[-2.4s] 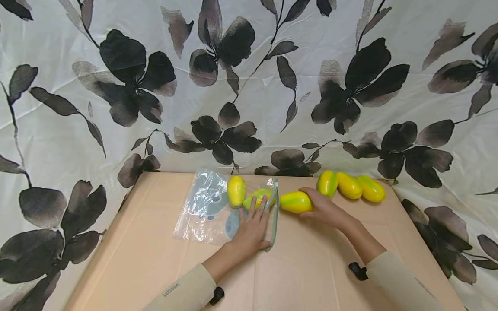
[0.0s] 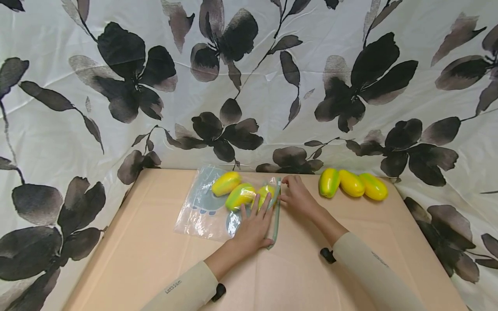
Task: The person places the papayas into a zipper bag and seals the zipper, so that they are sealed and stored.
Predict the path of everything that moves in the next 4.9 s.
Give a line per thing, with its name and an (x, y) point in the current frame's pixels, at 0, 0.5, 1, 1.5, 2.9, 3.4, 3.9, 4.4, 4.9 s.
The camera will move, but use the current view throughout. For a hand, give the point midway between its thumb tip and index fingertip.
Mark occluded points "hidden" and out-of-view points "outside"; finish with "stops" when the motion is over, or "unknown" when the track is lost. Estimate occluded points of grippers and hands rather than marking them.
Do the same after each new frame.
yellow-green papaya: (329, 182) (329, 182) (326, 182) (326, 181) (317, 185) (311, 192) (300, 204) (286, 215) (281, 216)
right hand: (280, 190) (290, 187) (319, 177) (325, 175) (319, 185) (312, 192) (302, 205) (290, 216) (283, 218)

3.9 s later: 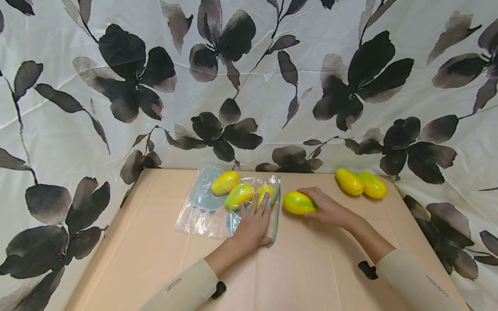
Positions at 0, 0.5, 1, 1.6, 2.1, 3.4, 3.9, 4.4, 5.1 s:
yellow-green papaya: (299, 203) (285, 214) (281, 215) (277, 217) (273, 216) (265, 215) stops
right hand: (301, 204) (289, 215) (282, 217) (277, 217) (278, 214) (290, 205) (334, 183) (349, 176) (347, 183)

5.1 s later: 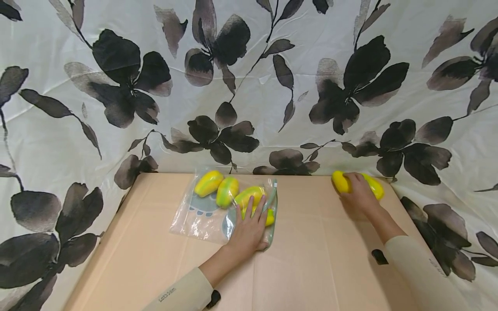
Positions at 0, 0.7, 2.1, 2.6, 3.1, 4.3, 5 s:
yellow-green papaya: (343, 182) (340, 186) (317, 200) (298, 212) (290, 217) (271, 221) (264, 218)
right hand: (344, 185) (341, 189) (320, 203) (303, 213) (294, 218) (278, 220) (273, 216)

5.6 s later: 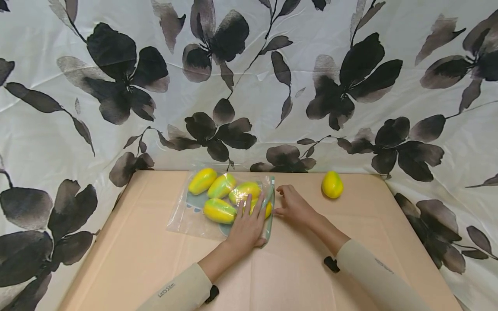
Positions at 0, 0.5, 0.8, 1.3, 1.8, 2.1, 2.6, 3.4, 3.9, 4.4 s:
yellow-green papaya: (332, 185) (332, 185) (332, 185) (333, 186) (331, 184) (333, 185) (335, 185) (314, 198) (298, 203) (289, 205)
right hand: (274, 202) (293, 190) (318, 181) (335, 179) (331, 183) (332, 184) (335, 184) (315, 199) (301, 204) (294, 203)

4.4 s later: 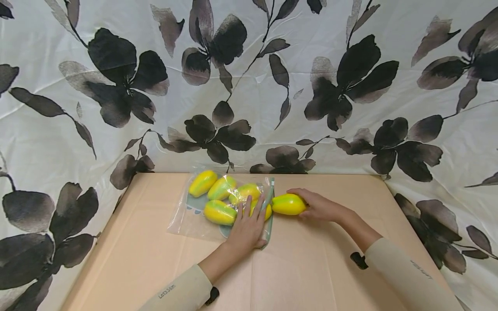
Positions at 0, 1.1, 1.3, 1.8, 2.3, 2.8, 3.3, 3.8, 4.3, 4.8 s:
yellow-green papaya: (289, 205) (274, 213) (272, 214) (266, 214) (263, 210) (259, 206) stops
right hand: (294, 204) (276, 213) (275, 212) (272, 213) (272, 208) (272, 202) (275, 195) (273, 185) stops

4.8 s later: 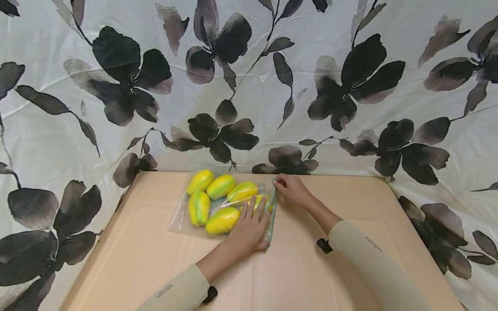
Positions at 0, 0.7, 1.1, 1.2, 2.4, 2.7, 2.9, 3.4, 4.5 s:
left hand: (269, 228) (262, 197) (262, 178) (265, 174) (269, 175) (268, 173) (269, 171) (266, 166) (261, 160)
right hand: (273, 185) (273, 184) (272, 183) (272, 183) (271, 184) (270, 187) (271, 190) (272, 197) (273, 221)

